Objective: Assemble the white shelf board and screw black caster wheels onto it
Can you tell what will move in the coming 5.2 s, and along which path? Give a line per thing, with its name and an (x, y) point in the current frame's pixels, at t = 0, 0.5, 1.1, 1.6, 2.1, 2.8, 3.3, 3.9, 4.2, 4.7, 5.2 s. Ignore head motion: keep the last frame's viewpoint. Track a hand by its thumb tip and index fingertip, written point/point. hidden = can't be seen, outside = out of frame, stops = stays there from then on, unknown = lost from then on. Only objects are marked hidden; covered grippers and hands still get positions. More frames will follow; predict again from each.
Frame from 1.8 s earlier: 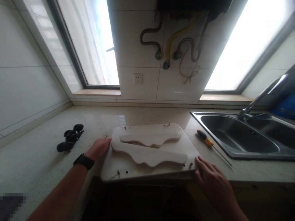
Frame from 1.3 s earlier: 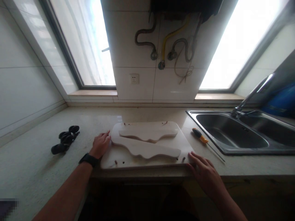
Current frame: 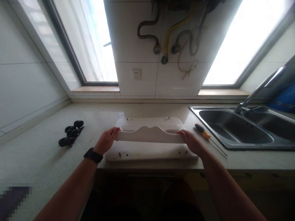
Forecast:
white scalloped side rail: (149, 135) (150, 136) (150, 139) (152, 142) stops
left hand: (119, 130)/(120, 134) (122, 134)/(122, 138) (122, 137)/(123, 139) (123, 141)/(123, 141) (120, 137)/(122, 138) (121, 138)/(123, 138) (123, 139)/(125, 140) (121, 138)/(122, 140) stops
right hand: (179, 132)/(176, 136) (181, 135)/(177, 134) (185, 138)/(179, 136) (186, 141)/(180, 138) (184, 139)/(178, 137) (185, 138)/(181, 135) (186, 139)/(182, 137) (183, 139)/(180, 138) stops

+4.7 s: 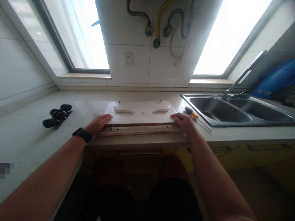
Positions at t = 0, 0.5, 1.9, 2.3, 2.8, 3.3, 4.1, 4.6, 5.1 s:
white scalloped side rail: (142, 118) (143, 119) (143, 119) (143, 119) (143, 119) (143, 121) (143, 123) stops
left hand: (112, 117)/(113, 121) (111, 117)/(113, 121) (112, 119)/(111, 122) (112, 120)/(112, 121) (111, 121)/(110, 124) (111, 122)/(107, 125) (111, 128)/(107, 127) stops
right hand: (174, 117)/(171, 116) (173, 117)/(171, 116) (172, 119)/(174, 117) (172, 119)/(174, 118) (173, 121)/(175, 117) (174, 123)/(177, 119) (172, 124)/(176, 120) (171, 125)/(173, 122) (172, 124)/(173, 122)

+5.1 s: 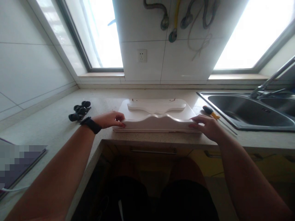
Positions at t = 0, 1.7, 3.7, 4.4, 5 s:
white rectangular shelf board: (157, 114) (165, 128) (140, 123) (142, 123) (148, 126)
white scalloped side rail: (158, 123) (142, 134) (120, 113) (126, 106) (138, 103)
white scalloped side rail: (157, 106) (164, 116) (144, 119) (144, 119) (148, 121)
right hand: (190, 125)/(190, 122) (153, 173)/(150, 151) (145, 162)/(146, 163) (169, 131)/(164, 121) (166, 148)/(165, 135)

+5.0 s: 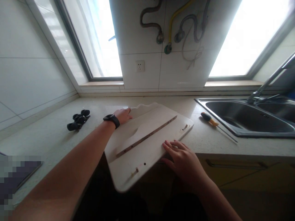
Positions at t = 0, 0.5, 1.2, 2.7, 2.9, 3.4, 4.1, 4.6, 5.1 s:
white rectangular shelf board: (146, 134) (150, 129) (146, 129) (149, 124) stops
white scalloped side rail: (136, 110) (145, 108) (141, 108) (150, 106) stops
white scalloped side rail: (146, 130) (148, 125) (146, 125) (151, 121) (151, 121) (150, 121) (154, 123) (154, 126) (152, 127)
left hand: (132, 117)/(130, 114) (137, 112)/(135, 109) (113, 133)/(115, 130) (121, 114)/(125, 116) (118, 112)/(125, 118) (118, 120)/(121, 120) (121, 125)/(123, 122) (116, 128)/(119, 126) (117, 130)/(120, 127)
right hand: (165, 157)/(163, 144) (152, 154)/(155, 145) (192, 124)/(189, 121) (194, 144)/(194, 134) (195, 144)/(194, 134) (186, 125)/(182, 121) (191, 126)/(187, 124) (191, 128)/(187, 126) (192, 129)/(188, 128)

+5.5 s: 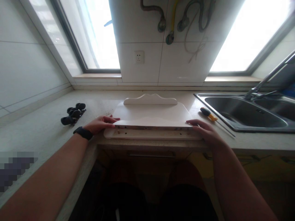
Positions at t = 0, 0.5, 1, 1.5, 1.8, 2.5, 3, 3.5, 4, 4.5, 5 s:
right hand: (193, 126)/(188, 123) (192, 129)/(186, 124) (190, 124)/(185, 123) (188, 119)/(185, 122) (188, 118)/(185, 121) (188, 124)/(184, 119) (187, 125)/(183, 120) stops

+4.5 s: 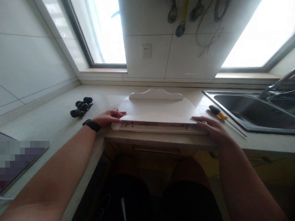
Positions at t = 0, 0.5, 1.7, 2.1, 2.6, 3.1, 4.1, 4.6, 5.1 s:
white scalloped side rail: (158, 120) (158, 118) (162, 120) (162, 121) (161, 120) (161, 122) stops
right hand: (197, 122)/(192, 119) (197, 124)/(195, 118) (200, 125)/(202, 124) (200, 125)/(202, 124) (194, 125)/(194, 121) (196, 125)/(197, 119) (193, 128)/(196, 125) stops

